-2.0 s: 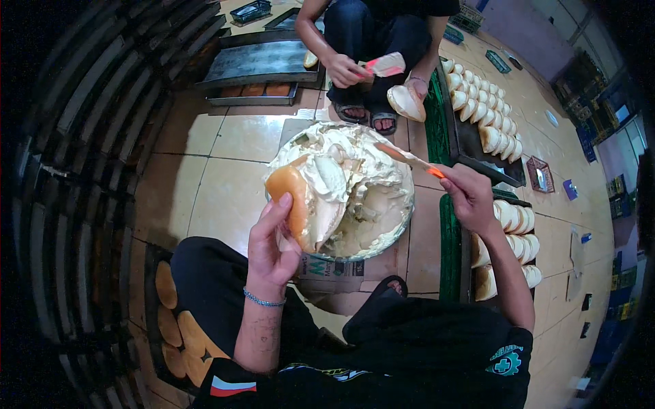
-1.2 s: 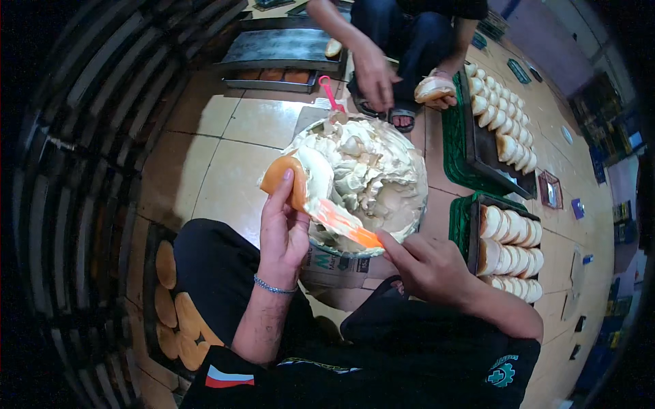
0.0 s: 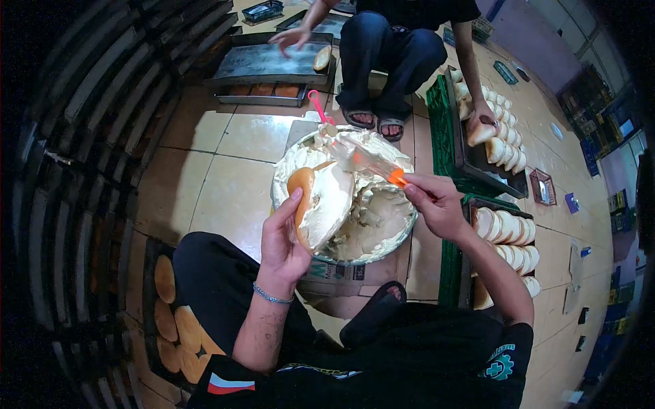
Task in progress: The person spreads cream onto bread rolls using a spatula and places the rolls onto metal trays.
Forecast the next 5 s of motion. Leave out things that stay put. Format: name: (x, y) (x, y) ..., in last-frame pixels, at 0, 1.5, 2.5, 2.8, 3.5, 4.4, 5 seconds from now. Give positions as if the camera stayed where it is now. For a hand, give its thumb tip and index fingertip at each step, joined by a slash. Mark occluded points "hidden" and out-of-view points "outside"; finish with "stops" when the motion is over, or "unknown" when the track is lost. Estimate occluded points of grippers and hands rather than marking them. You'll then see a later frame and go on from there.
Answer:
orange-handled spatula: (377, 165) (415, 172) (388, 207) (391, 150) (387, 233) (402, 261) (394, 251)
folded bread roll: (319, 207) (305, 197) (298, 189) (335, 225) (314, 211) (323, 217) (339, 253)
left hand: (292, 192)/(314, 179) (300, 202)/(304, 176) (312, 200)/(289, 166) (317, 222)/(326, 198) (300, 208)/(312, 189) (308, 220)/(312, 200) (320, 256)/(335, 224)
right hand: (407, 189)/(400, 176) (436, 201)/(429, 186) (428, 240)/(417, 221) (422, 177)/(415, 167) (427, 236)/(417, 224) (417, 277)/(411, 277) (446, 255)/(436, 245)

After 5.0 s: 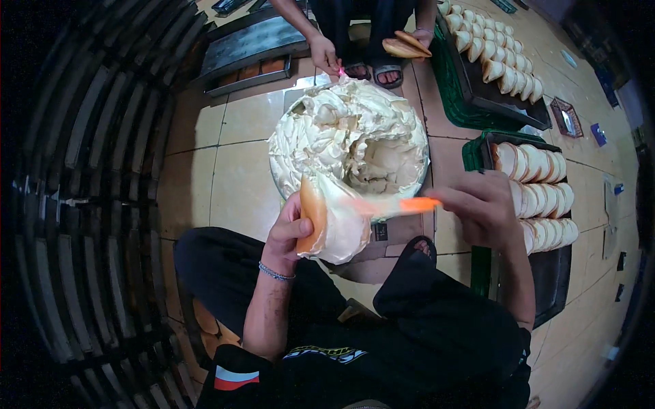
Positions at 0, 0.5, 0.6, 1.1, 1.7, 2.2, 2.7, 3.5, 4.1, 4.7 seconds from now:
orange-handled spatula: (389, 207) (379, 180) (376, 197) (377, 150) (345, 201) (342, 178) (389, 133) (326, 190) (401, 162) (401, 162)
folded bread roll: (332, 219) (321, 208) (316, 207) (327, 186) (295, 172) (308, 177) (297, 172) (309, 169) (297, 178) (510, 237)
left hand: (304, 226)/(327, 187) (283, 215)/(315, 175) (277, 210)/(311, 173) (309, 183)/(320, 168) (282, 169)/(290, 161) (297, 173)/(303, 164) (312, 177)/(288, 159) (319, 186)/(290, 159) (289, 187)/(286, 165) (433, 225)/(418, 176)
right hand: (455, 204)/(437, 193) (413, 202)/(406, 193) (414, 208)/(405, 199) (444, 163)/(422, 146) (408, 222)/(385, 201) (392, 195)/(378, 180) (411, 180)/(404, 167) (385, 207)/(373, 193) (391, 161)/(401, 125) (505, 261)/(545, 244)

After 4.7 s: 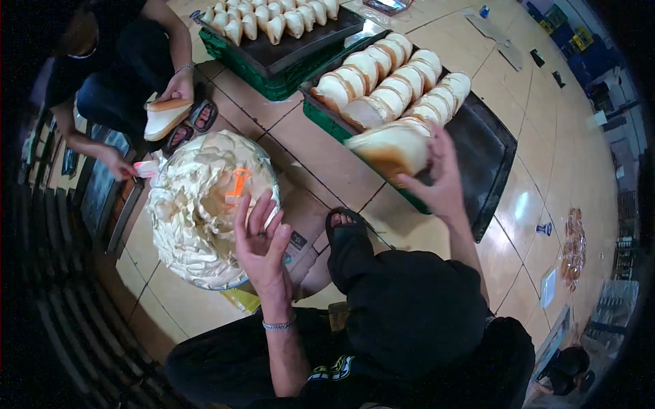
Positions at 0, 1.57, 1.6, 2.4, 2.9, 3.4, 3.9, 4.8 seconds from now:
folded bread roll: (235, 395) (235, 395) (235, 395) (235, 395) (235, 395) (236, 381) (150, 385) (165, 313)
left hand: (286, 225)/(245, 196) (229, 376)/(224, 378) (232, 377)/(227, 378) (275, 407)/(272, 408) (246, 399)/(248, 402) (232, 385)/(230, 382) (171, 389)/(166, 393) (151, 290)/(148, 262)
right hand: (398, 178)/(427, 124) (369, 205)/(368, 196) (370, 204)/(368, 195) (366, 193)/(359, 178) (352, 115)/(334, 103) (320, 135)/(285, 123) (156, 289)/(135, 272) (186, 274)/(146, 289)

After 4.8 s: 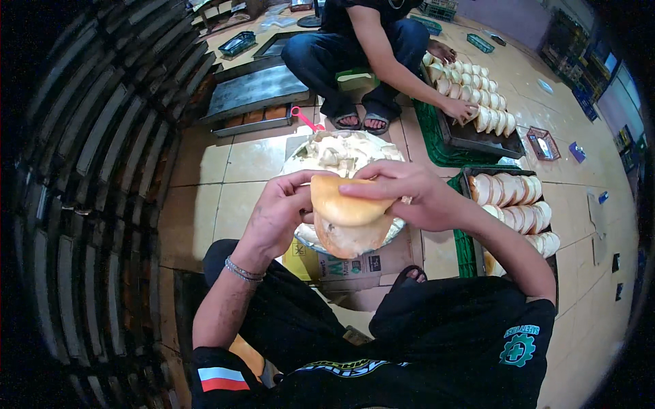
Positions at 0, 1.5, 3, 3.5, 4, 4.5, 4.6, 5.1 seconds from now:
orange-handled spatula: hidden (390, 195) (379, 174) (384, 172) (390, 154) (362, 170) (361, 171) (381, 131)
folded bread roll: (351, 213) (280, 176) (280, 193) (285, 190) (297, 191) (325, 198) (323, 199) (308, 189)
left hand: (320, 190)/(332, 174) (259, 179)/(270, 164) (259, 189)/(270, 178) (259, 189)/(272, 178) (265, 188)/(278, 177) (290, 184)/(315, 172) (290, 185)/(314, 172) (281, 188)/(296, 174)
right hand: (377, 208)/(348, 187) (406, 198)/(408, 184) (388, 175)/(392, 191) (399, 173)/(403, 188) (407, 165)/(403, 178) (386, 179)/(372, 158) (386, 180)/(371, 161) (415, 144)/(403, 132)

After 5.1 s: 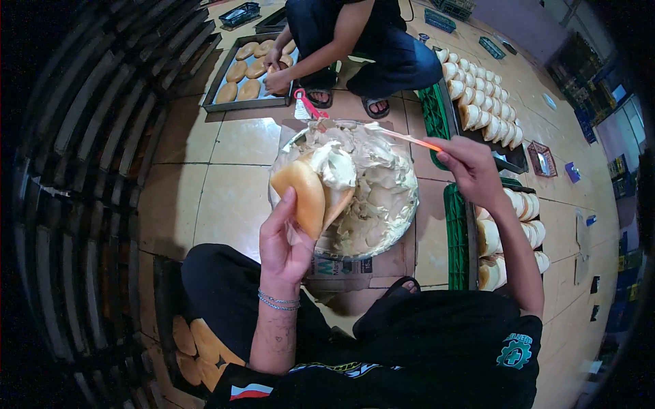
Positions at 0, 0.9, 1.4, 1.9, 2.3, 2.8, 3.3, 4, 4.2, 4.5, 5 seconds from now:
orange-handled spatula: (407, 138) (360, 148) (370, 184) (353, 197) (379, 155) (390, 166) (370, 184) (343, 217) (340, 224) (353, 235) (401, 251)
folded bread roll: (312, 190) (301, 186) (267, 181) (309, 187) (292, 183) (321, 202) (320, 205) (294, 192) (292, 192) (295, 189) (282, 196)
left hand: (284, 191)/(301, 174) (276, 187)/(288, 172) (275, 192)/(271, 171) (322, 193)/(293, 159) (317, 196)/(290, 167) (306, 200)/(308, 178) (306, 193)/(315, 179) (280, 184)/(290, 175) (276, 185)/(288, 174) (272, 182)/(286, 171) (261, 191)/(267, 182)
right hand: (441, 158)/(430, 142) (400, 183)/(388, 157) (407, 214)/(393, 189) (393, 241)/(375, 206) (425, 197)/(413, 176) (428, 186)/(421, 171) (424, 197)/(404, 183) (391, 238)/(370, 219) (386, 245)/(366, 226) (398, 245)/(379, 230) (428, 278)/(418, 256)

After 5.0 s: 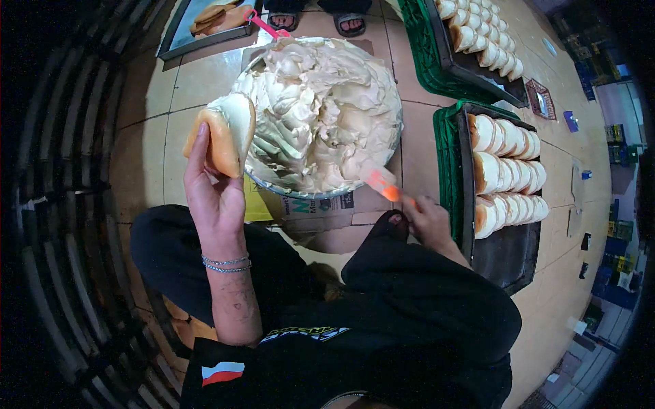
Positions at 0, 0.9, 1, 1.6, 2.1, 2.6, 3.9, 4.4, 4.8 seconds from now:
orange-handled spatula: (383, 184) (383, 148) (379, 153) (393, 130) (353, 151) (370, 111) (314, 117) (335, 128) (317, 141)
folded bread roll: (222, 135) (243, 133) (236, 136) (246, 143) (297, 172) (281, 159) (261, 145) (254, 137) (259, 137)
left hand: (193, 135)/(204, 122) (242, 130)/(233, 112) (238, 133)/(229, 116) (238, 138)/(241, 120) (261, 150)/(288, 137) (264, 155)/(277, 129) (234, 136)/(252, 119) (285, 147)/(238, 110) (278, 144)/(245, 107)
right hand: (416, 215)/(403, 191) (410, 150)/(411, 150) (401, 150)/(405, 154) (424, 148)/(413, 152) (404, 156)/(392, 135) (443, 132)/(422, 107) (368, 152)/(351, 124) (379, 163)/(363, 149) (363, 197)/(348, 159)

